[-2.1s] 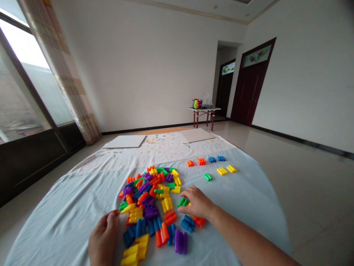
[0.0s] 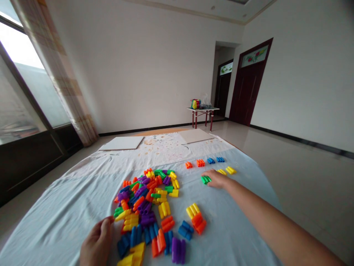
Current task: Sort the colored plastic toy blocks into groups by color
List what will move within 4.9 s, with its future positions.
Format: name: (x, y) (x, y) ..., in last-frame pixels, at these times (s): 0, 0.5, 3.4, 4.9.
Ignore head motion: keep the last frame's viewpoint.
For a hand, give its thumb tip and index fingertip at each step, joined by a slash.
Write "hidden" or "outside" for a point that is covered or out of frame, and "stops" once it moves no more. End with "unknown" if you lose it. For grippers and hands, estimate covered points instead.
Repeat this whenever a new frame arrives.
yellow toy block: (193, 211) (193, 211) (193, 211) (185, 204)
right hand: (210, 184)/(201, 177) (176, 200)/(169, 192) (213, 172)/(210, 171) (188, 213)/(183, 201)

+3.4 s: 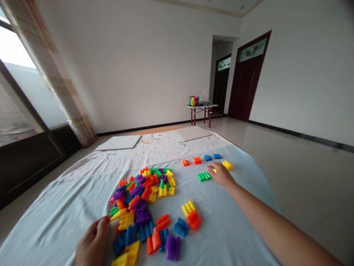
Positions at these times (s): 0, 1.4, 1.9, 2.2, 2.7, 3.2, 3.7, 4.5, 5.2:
yellow toy block: (189, 208) (180, 202) (189, 184) (216, 167) (218, 169) stops
orange toy block: (194, 220) (194, 220) (194, 220) (194, 220) (194, 220) (184, 200) (188, 202) (189, 201) (191, 170)
right hand: (209, 170)/(207, 169) (184, 210)/(179, 199) (192, 190)/(190, 181) (219, 169)/(216, 165) (202, 194)/(199, 186) (192, 200)/(185, 198) (188, 210)/(187, 202) (188, 206)/(186, 199) (195, 174)/(189, 167)

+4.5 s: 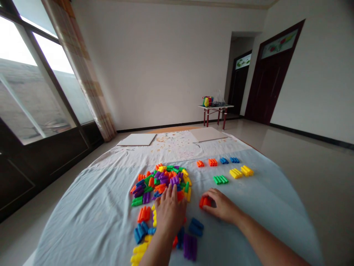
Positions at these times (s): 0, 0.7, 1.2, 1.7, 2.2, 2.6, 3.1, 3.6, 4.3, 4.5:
orange toy block: (205, 202) (207, 171) (200, 163) stops
pile of multicolored toy blocks: (161, 199) (163, 201) (163, 201) (163, 201) (163, 201) (163, 201) (164, 204) (164, 207) (163, 204) (163, 204)
left hand: (183, 199)/(176, 186) (130, 197)/(133, 197) (129, 201)/(132, 201) (129, 201)/(133, 201) (129, 201)/(133, 201) (129, 200)/(133, 201) (129, 201)/(133, 202) (130, 201)/(135, 202) (133, 201)/(137, 204) (133, 201)/(137, 203)
right hand: (204, 207)/(202, 200) (211, 175)/(205, 168) (204, 163)/(197, 161) (200, 169)/(193, 165) (206, 167)/(198, 164) (205, 166)/(197, 164) (179, 204)/(174, 194) (193, 214)/(189, 210) (193, 215)/(190, 207) (192, 199)/(188, 187)

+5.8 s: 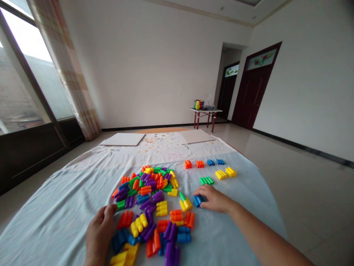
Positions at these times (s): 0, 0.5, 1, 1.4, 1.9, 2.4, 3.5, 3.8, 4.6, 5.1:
blue toy block: (198, 200) (211, 158) stops
yellow toy block: (186, 205) (186, 205) (186, 205) (186, 205) (186, 206) (186, 205) (194, 191) (228, 164) (230, 169) (232, 170)
single green peg block: (182, 196) (182, 196) (182, 196) (182, 196) (180, 202) (176, 202) stops
right hand: (204, 204)/(193, 195) (213, 159)/(207, 155) (214, 160)/(207, 156) (192, 185)/(187, 183) (188, 210)/(182, 202) (186, 210)/(181, 196) (202, 193)/(195, 186) (233, 168)/(227, 163) (237, 171)/(230, 167) (220, 172)/(213, 168)

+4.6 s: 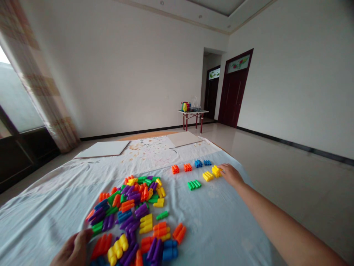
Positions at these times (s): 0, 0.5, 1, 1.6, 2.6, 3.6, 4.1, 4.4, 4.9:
orange toy block: (161, 229) (161, 229) (164, 224) (171, 213) (175, 170) stops
pile of multicolored toy blocks: (128, 220) (128, 220) (128, 220) (128, 220) (128, 220) (128, 220) (128, 220) (125, 234) (127, 233)
right hand: (223, 172)/(216, 168) (206, 175)/(199, 172) (167, 234)/(159, 224) (172, 219)/(168, 209) (180, 171)/(180, 170) (168, 184)/(168, 183) outside/(168, 238) (161, 241)/(156, 218) outside

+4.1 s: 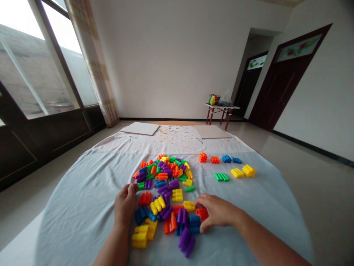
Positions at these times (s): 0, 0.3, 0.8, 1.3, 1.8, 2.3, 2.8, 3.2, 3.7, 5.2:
pile of multicolored toy blocks: (163, 194) (163, 194) (163, 193) (168, 189) (170, 186) (173, 192) (169, 191) (169, 191) (169, 191) (173, 192)
left hand: (134, 185)/(138, 188) (136, 185)/(139, 188) (150, 185)/(149, 180) (151, 167)/(147, 163) (170, 169)/(167, 168) (173, 175)/(172, 171) (131, 199)/(133, 188) (131, 194)/(132, 187) (137, 195)/(141, 188) (164, 181)/(163, 182)
right hand: (201, 232)/(195, 210) (190, 209)/(186, 190) (178, 236)/(170, 218) (189, 199)/(185, 192) (191, 191)/(188, 185) (195, 186)/(192, 181) (190, 191)/(188, 183) (191, 190)/(189, 183) (192, 186)/(190, 181) (194, 183)/(192, 180)

